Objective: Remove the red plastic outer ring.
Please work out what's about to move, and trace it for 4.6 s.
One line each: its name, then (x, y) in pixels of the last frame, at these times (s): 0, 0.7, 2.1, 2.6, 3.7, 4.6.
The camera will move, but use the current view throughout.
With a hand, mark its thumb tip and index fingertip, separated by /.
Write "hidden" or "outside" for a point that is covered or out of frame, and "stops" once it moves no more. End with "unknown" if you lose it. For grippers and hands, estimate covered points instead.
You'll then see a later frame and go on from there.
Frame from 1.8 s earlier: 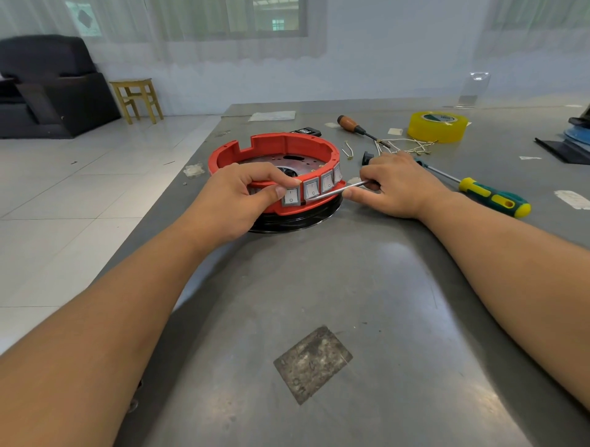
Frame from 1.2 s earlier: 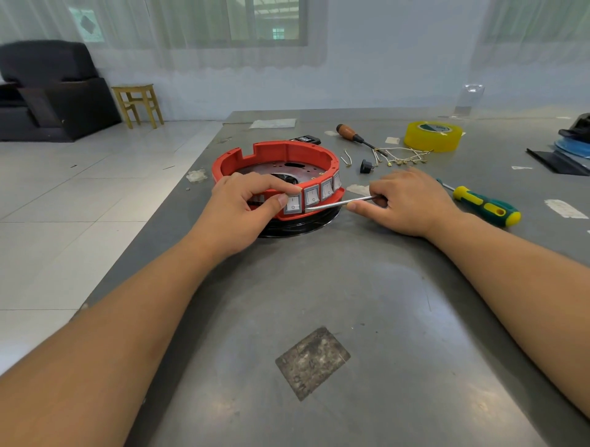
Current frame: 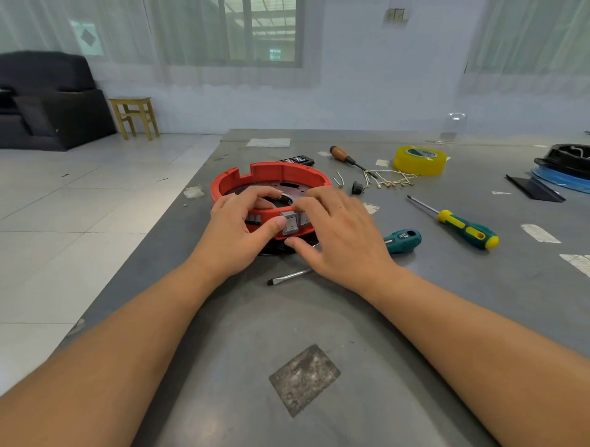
teal flathead screwdriver: (355, 253) (355, 253) (355, 253) (355, 253) (359, 253) (379, 235)
gray socket module: (290, 222) (299, 219) (378, 197) stops
left hand: (280, 216)/(278, 191) (268, 227)/(290, 201) (291, 221)/(286, 208) (290, 221)/(288, 206) (276, 207)/(261, 210) (271, 209)/(278, 195)
right hand: (290, 240)/(299, 207) (296, 228)/(304, 207) (382, 196)/(380, 187) (403, 171)/(397, 173) (340, 256)/(358, 246) (364, 232)/(391, 249)

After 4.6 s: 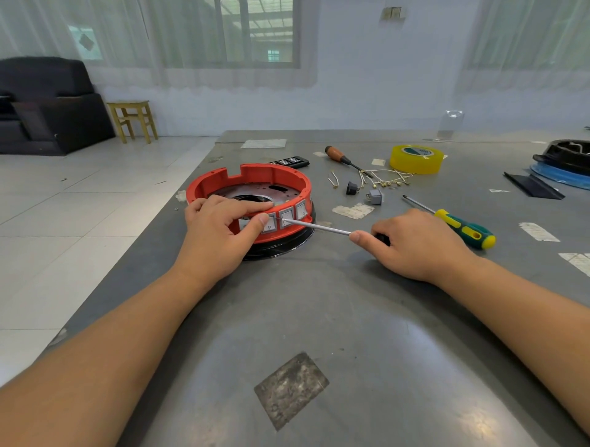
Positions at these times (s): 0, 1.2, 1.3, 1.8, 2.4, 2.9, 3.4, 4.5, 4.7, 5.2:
teal flathead screwdriver: (371, 237) (366, 226) (364, 223) (354, 212) (345, 208) (365, 231) (365, 238) (347, 215) (346, 210) (341, 215)
left hand: (260, 211)/(267, 197) (261, 209)/(268, 197) (262, 211)/(269, 199) (253, 208)/(265, 195) (267, 221)/(273, 214) (264, 220)/(270, 212) (263, 220)/(270, 212) (263, 220)/(273, 213) stops
right hand: (355, 234)/(384, 250) (349, 228)/(371, 234) (348, 224)/(372, 233) (322, 219)/(357, 223) (317, 212)/(353, 219) (346, 228)/(376, 248) (343, 235)/(378, 253) (319, 220)/(357, 226) (319, 217)/(355, 218) (311, 223)/(356, 226)

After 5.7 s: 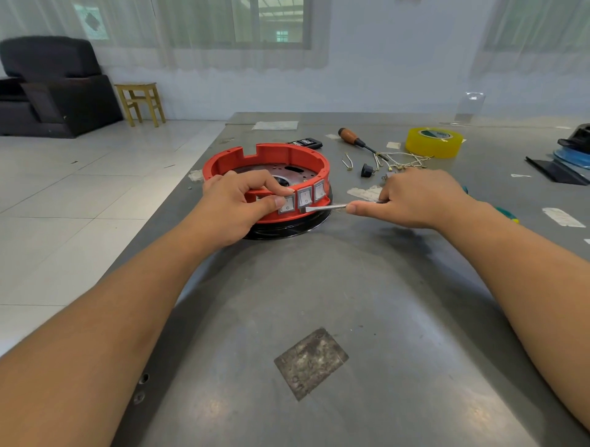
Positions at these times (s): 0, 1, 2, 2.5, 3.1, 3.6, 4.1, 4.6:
teal flathead screwdriver: (376, 203) (374, 200) (378, 195) (372, 200) (370, 205) (368, 197) (361, 196) (376, 202)
right hand: (351, 210)/(395, 219) (339, 206)/(392, 212) (345, 205)/(398, 209) (338, 212)/(385, 215) (336, 211)/(387, 222) (334, 202)/(382, 209) (324, 206)/(370, 210) (347, 208)/(387, 220)

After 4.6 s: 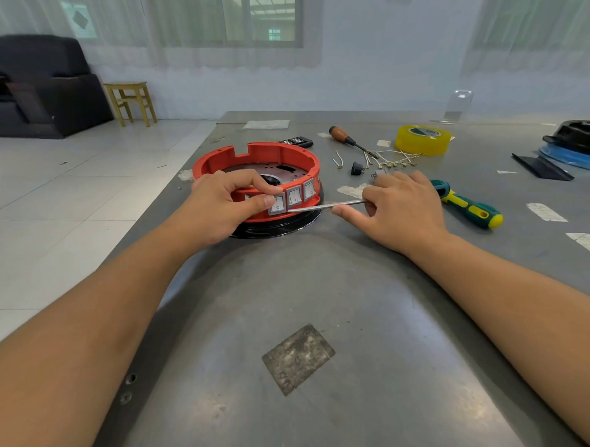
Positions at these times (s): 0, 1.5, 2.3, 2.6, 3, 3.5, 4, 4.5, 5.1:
teal flathead screwdriver: (365, 200) (344, 248) (344, 248) (344, 248) (344, 248) (344, 248) (344, 248) (344, 248) (349, 245)
gray socket module: (277, 204) (278, 203) (303, 195) (354, 172) (366, 171) (366, 174) (371, 175) (375, 173) (375, 173)
left hand: (273, 198)/(282, 190) (282, 206)/(268, 182) (289, 206)/(288, 181) (281, 200)/(278, 176) (279, 202)/(276, 187) (280, 201)/(276, 189) (281, 201)/(276, 191) (283, 199)/(280, 183) (280, 191)/(283, 180)
right hand: (336, 206)/(376, 217) (275, 214)/(280, 194) (301, 208)/(303, 180) (351, 179)/(353, 164) (362, 168)/(360, 159) (358, 181)/(357, 164) (372, 178)/(369, 162) (402, 145)/(390, 148) (333, 249)/(351, 237)

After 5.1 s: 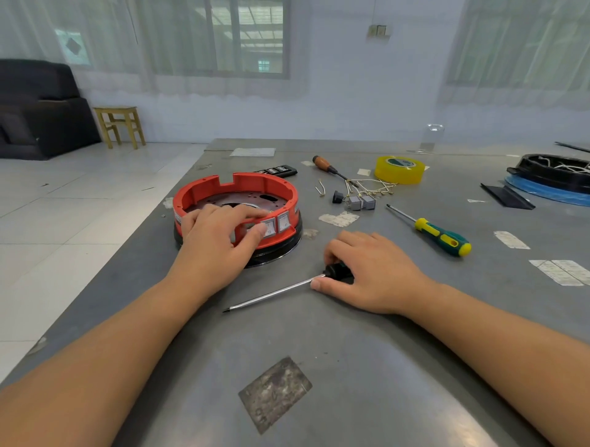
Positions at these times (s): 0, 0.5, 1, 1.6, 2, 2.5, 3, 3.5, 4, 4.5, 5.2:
teal flathead screwdriver: (329, 274) (354, 245) (359, 241) (355, 236) (344, 212) (342, 199) (351, 222) (356, 238) (358, 244) (358, 246) (354, 240)
left hand: (261, 222)/(265, 211) (251, 215)/(255, 214) (248, 217)/(252, 214) (251, 223)/(255, 212) (255, 226)/(254, 215) (256, 230)/(256, 218) (253, 232)/(254, 223) (254, 231)/(256, 224) (254, 233)/(257, 224) (251, 228)/(257, 221) (255, 228)/(262, 220)
right hand: (312, 279)/(331, 266) (341, 244)/(362, 251) (346, 236)/(372, 247) (333, 239)/(365, 240) (340, 212)/(355, 209) (340, 197)/(355, 192) (334, 217)/(358, 226) (335, 232)/(361, 245) (334, 238)/(366, 250) (330, 241)/(369, 252) (331, 238)/(360, 241)

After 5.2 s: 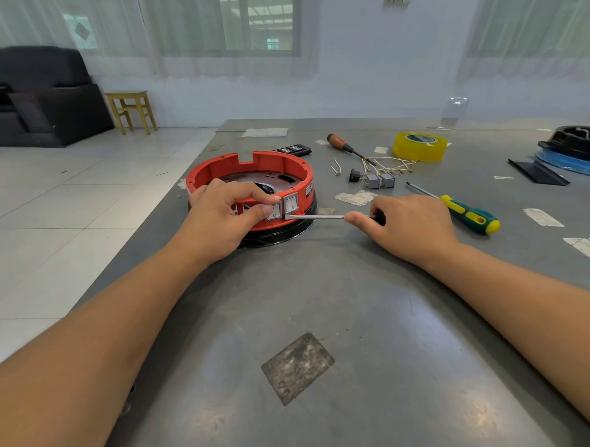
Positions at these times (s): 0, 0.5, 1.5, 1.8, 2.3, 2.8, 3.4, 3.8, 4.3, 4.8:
teal flathead screwdriver: (373, 218) (371, 203) (341, 205) (340, 204) (356, 210) (367, 205) (350, 237) (334, 253) (324, 254) (324, 254)
gray socket module: (273, 210) (273, 210) (279, 211) (279, 211) (278, 211) (278, 209) (278, 210) (279, 210) (281, 212) (300, 204)
left hand: (272, 205)/(279, 196) (271, 204)/(278, 194) (277, 201)/(284, 192) (276, 202)/(284, 193) (276, 199)/(282, 190) (276, 198)/(280, 192) (277, 198)/(282, 186) (277, 198)/(278, 191) (277, 200)/(266, 181) (279, 211)/(290, 190)
right hand: (350, 215)/(379, 219) (346, 203)/(372, 203) (316, 206)/(346, 209) (314, 207)/(343, 206) (330, 211)/(359, 214) (345, 207)/(372, 210) (329, 243)/(349, 240) (310, 255)/(333, 247) (281, 226)/(280, 193) (300, 213)/(300, 185)

